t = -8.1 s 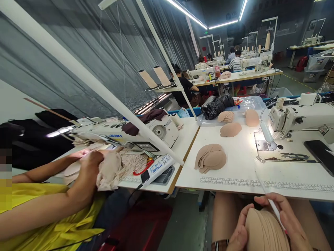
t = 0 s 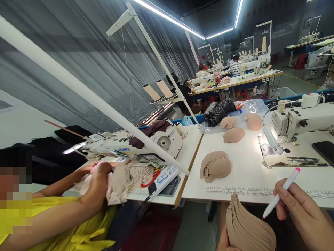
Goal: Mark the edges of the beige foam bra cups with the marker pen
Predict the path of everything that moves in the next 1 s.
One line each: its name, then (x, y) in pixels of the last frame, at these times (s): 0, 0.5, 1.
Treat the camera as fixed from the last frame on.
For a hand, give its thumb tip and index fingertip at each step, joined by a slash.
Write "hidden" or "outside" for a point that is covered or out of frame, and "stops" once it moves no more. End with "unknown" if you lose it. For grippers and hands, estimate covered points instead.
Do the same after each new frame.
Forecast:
right hand: (280, 186)/(279, 209) (275, 192)/(278, 215) (275, 189)/(280, 215)

